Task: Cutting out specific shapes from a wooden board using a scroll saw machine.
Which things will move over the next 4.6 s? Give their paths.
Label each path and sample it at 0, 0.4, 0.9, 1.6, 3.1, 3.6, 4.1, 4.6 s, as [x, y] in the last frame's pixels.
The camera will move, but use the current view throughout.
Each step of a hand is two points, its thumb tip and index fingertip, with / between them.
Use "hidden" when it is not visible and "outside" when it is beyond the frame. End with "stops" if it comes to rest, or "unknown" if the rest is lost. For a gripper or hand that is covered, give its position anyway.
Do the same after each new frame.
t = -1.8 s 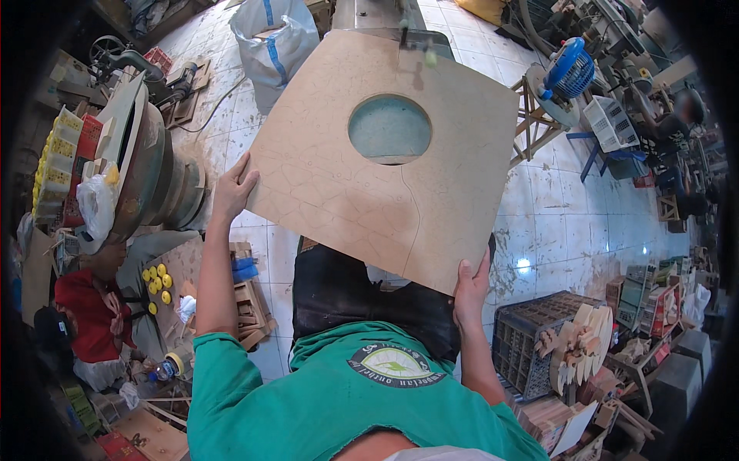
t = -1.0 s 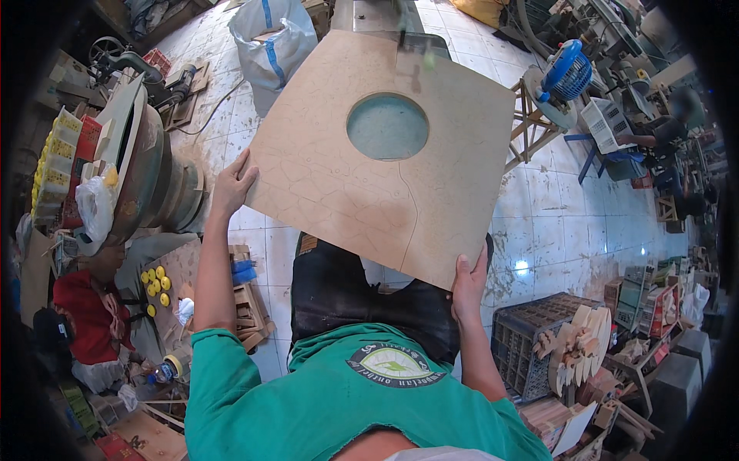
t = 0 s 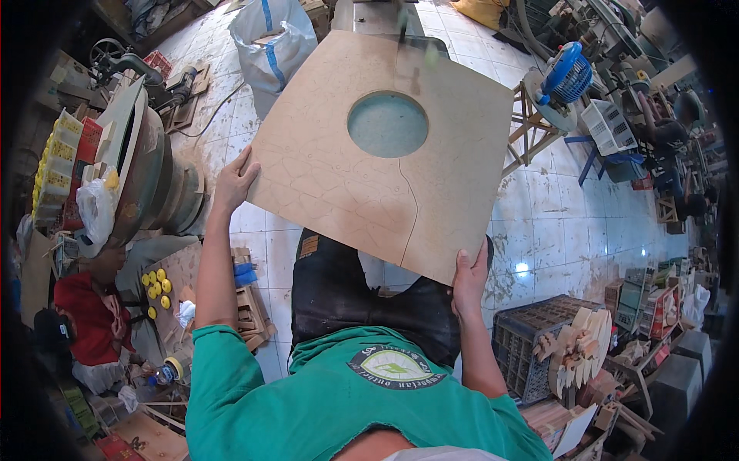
large wooden board with traced patterns: [374, 172] [375, 170] [374, 165] [327, 155] [287, 154] [283, 153] [312, 170] [323, 168]
narrow curved wooden offcut: hidden hidden hidden [497, 183] [541, 325] [544, 321] [540, 334] [537, 316]
left hand: [258, 163]/[250, 146] [259, 160]/[251, 144] [259, 158]/[251, 142] [254, 165]/[246, 146] [231, 162]/[231, 163] [231, 161]/[232, 165] [237, 166]/[238, 170] [253, 198]/[261, 204]
right hand: [466, 250]/[480, 234] [465, 249]/[481, 232] [464, 243]/[479, 228] [482, 253]/[479, 250] [546, 337]/[547, 339] [562, 336]/[565, 337] [563, 341]/[567, 337] [557, 292]/[563, 283]

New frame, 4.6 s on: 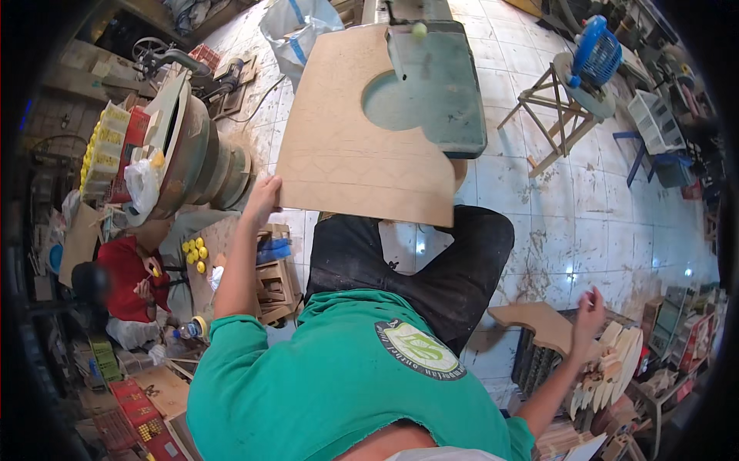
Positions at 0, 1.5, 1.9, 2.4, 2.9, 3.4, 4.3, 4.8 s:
large wooden board with traced patterns: [346, 150] [382, 114] [386, 103] [387, 101] [396, 104] [386, 97] [381, 93] [380, 86]
left hand: [279, 176]/[287, 182] [290, 110]/[264, 113] [296, 94]/[273, 97] [298, 92]/[272, 96] [297, 94]/[269, 92] [302, 108]/[269, 94] [305, 111]/[268, 100] [307, 112]/[268, 100]
right hand: [583, 298]/[591, 288] [406, 186]/[433, 145] [406, 170]/[434, 132] [407, 166]/[436, 128] unknown

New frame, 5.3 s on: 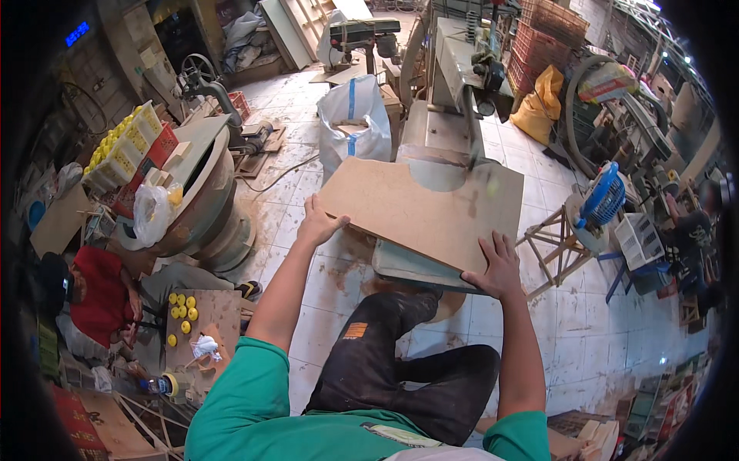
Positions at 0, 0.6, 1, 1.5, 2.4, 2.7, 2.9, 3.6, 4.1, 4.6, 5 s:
large wooden board with traced patterns: [418, 214] [416, 212] [415, 208] [416, 208] [413, 205] [414, 204] [414, 203] [417, 201] stops
right hand: [466, 274]/[483, 240] [488, 244]/[498, 231] [490, 237]/[502, 226] [496, 234]/[503, 227] [500, 225]/[505, 217] [501, 224]/[505, 215] [500, 224]/[505, 214] [500, 221]/[505, 211] stops

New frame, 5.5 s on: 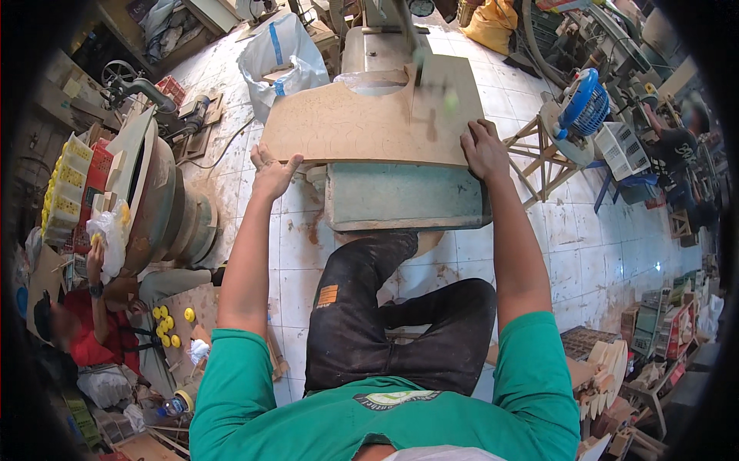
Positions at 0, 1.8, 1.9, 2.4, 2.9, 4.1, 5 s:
large wooden board with traced patterns: [369, 124] [370, 115] [368, 114] [360, 115] [364, 115] [362, 111] [363, 106]
left hand: [303, 155]/[257, 144] [303, 141]/[261, 129] [301, 140]/[261, 127] [295, 137]/[273, 142] [297, 136]/[300, 137] [299, 128]/[303, 129] [300, 126]/[302, 127]
right hand: [466, 134]/[473, 124] [465, 128]/[473, 118] [465, 127]/[473, 117] [445, 145]/[455, 124] [435, 154]/[447, 122] unknown

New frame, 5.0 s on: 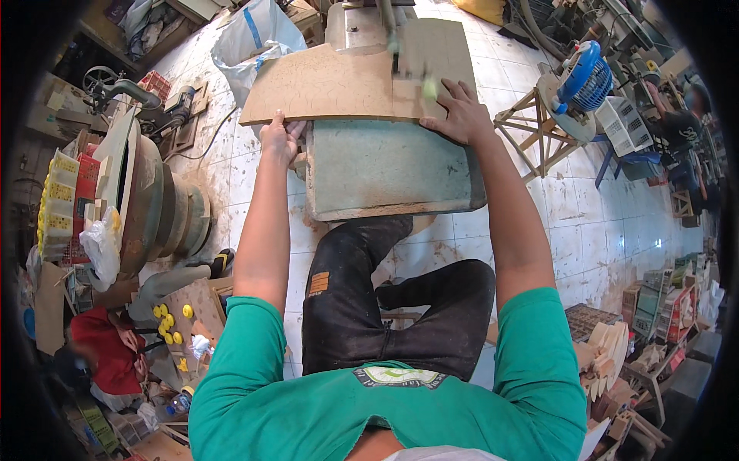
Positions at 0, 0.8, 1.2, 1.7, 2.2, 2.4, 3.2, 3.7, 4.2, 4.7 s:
large wooden board with traced patterns: [344, 84] [340, 82] [340, 80] [329, 82] [297, 126] [292, 153] [280, 165] [271, 161] [278, 168] [293, 182]
wide wooden piece with wavy edge: hidden hidden hidden [430, 63] [452, 88] [485, 142] [553, 311] [560, 311] [531, 324] [520, 327]
left hand: [280, 110]/[282, 111] [279, 108]/[281, 110] [278, 108]/[282, 109] [277, 110]/[282, 110] [248, 157]/[256, 153] [243, 185]/[251, 179] [234, 194]/[246, 188] [225, 199]/[235, 189] [228, 209]/[240, 199] [243, 223]/[252, 212]

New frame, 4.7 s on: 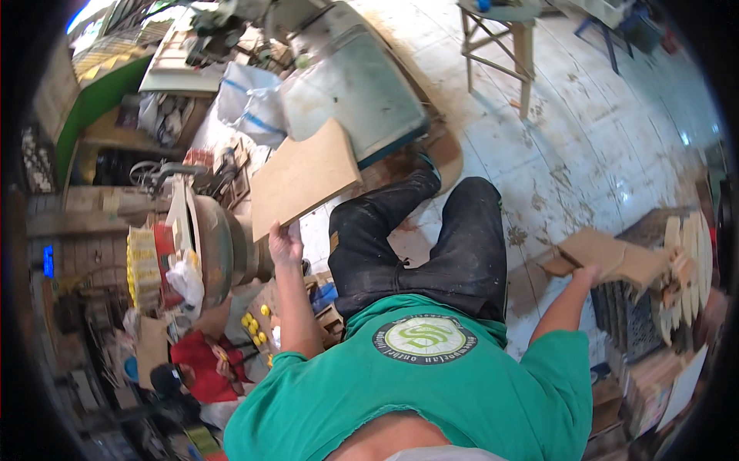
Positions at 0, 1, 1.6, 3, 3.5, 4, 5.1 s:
large wooden board with traced patterns: [303, 180] [559, 160] [549, 212] [512, 153] [355, 173] [471, 139] [378, 163]
left hand: [275, 222]/[280, 212] [508, 161]/[515, 160] [325, 243]/[328, 239] [396, 220]/[398, 190] [305, 223]/[309, 209] [352, 177]/[319, 166] [395, 244]/[394, 245]
right hand: [598, 265]/[590, 270] [618, 252]/[610, 239] [556, 230]/[564, 233] [616, 221]/[599, 204] [448, 157]/[436, 167] [577, 201]/[557, 188] [470, 165]/[455, 169]

